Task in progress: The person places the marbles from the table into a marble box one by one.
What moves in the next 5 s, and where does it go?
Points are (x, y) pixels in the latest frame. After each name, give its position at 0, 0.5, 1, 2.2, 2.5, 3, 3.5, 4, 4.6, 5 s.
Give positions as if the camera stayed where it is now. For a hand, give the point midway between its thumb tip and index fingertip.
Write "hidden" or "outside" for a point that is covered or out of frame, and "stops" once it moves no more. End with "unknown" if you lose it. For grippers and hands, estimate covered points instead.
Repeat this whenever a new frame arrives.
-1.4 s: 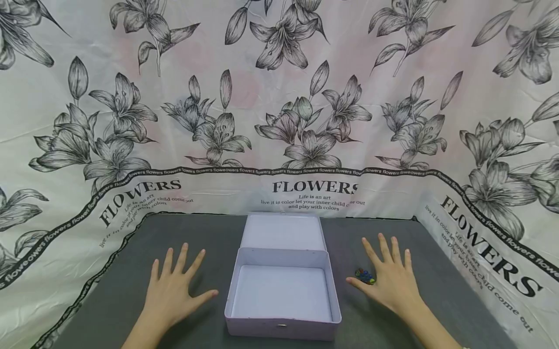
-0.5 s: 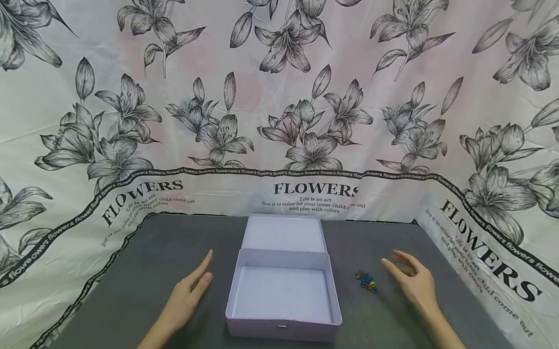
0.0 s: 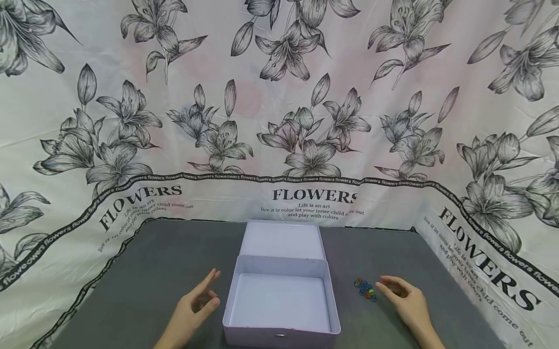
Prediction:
blue glass marble: hidden hidden hidden (370, 288) (368, 283) (368, 274) (359, 261) (345, 249) (316, 237) (298, 232)
left hand: (224, 281) (234, 292) (240, 298) stops
right hand: (381, 278) (375, 290) (374, 294) (374, 290) (374, 285) (374, 274) (366, 260) (353, 247) (325, 237) (309, 232)

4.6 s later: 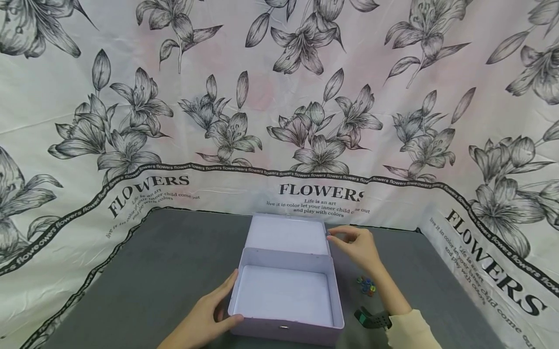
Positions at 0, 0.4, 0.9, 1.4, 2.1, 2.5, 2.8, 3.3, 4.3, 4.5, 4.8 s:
blue glass marble: (328, 234) (311, 228) (291, 226) (271, 244) (259, 266) (260, 274) (262, 280) (276, 311) stops
right hand: (332, 234) (316, 229) (295, 228) (276, 244) (264, 266) (265, 275) (266, 279) (271, 257) (352, 254) (366, 260) (380, 270)

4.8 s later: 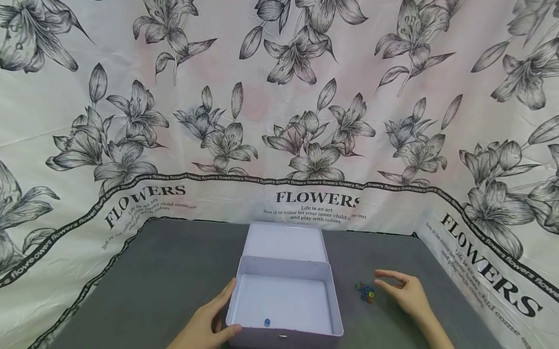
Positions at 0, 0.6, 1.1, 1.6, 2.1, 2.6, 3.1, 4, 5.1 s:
yellow-green glass marble: (371, 295) (371, 295) (371, 295) (371, 295) (368, 292) (368, 289) (368, 274) (343, 242) (282, 227)
right hand: (378, 275) (376, 285) (375, 286) (373, 292) (372, 293) (372, 289) (372, 275) (349, 243) (292, 228)

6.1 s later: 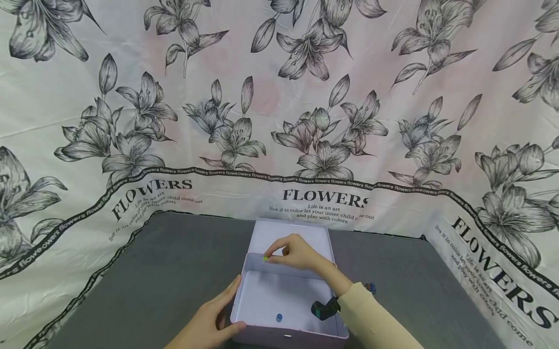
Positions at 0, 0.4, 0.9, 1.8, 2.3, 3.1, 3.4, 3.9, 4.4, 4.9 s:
yellow-green glass marble: (266, 259) (265, 263) (264, 272) (283, 313) stops
right hand: (270, 258) (269, 264) (267, 273) (274, 265) (302, 250) (357, 251) (372, 262) (375, 284) (374, 292) (378, 296)

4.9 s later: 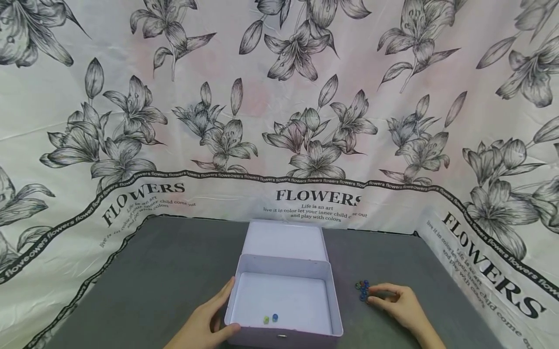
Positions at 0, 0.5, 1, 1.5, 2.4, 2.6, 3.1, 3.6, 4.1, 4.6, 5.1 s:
red glass marble: (368, 301) (365, 299) (365, 297) (364, 286) (357, 255) (356, 248) (343, 240) (321, 231) (295, 227) (274, 239) (264, 251)
right hand: (371, 293) (368, 298) (368, 295) (368, 285) (362, 254) (361, 248) (348, 240) (327, 233) (302, 228) (281, 239) (271, 250)

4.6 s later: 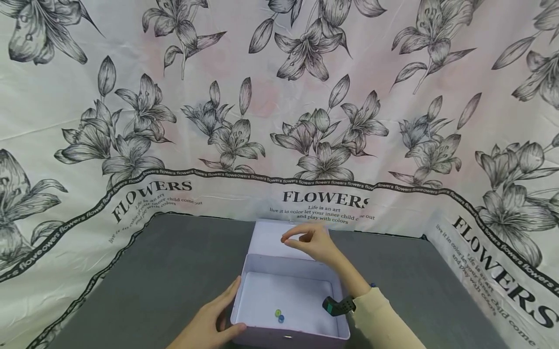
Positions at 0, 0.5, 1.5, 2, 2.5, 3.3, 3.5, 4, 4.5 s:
red glass marble: (283, 239) (272, 252) (271, 269) (285, 323) stops
right hand: (288, 239) (278, 251) (275, 271) (275, 269) (280, 258) (344, 254) (355, 262) (366, 280) (366, 288)

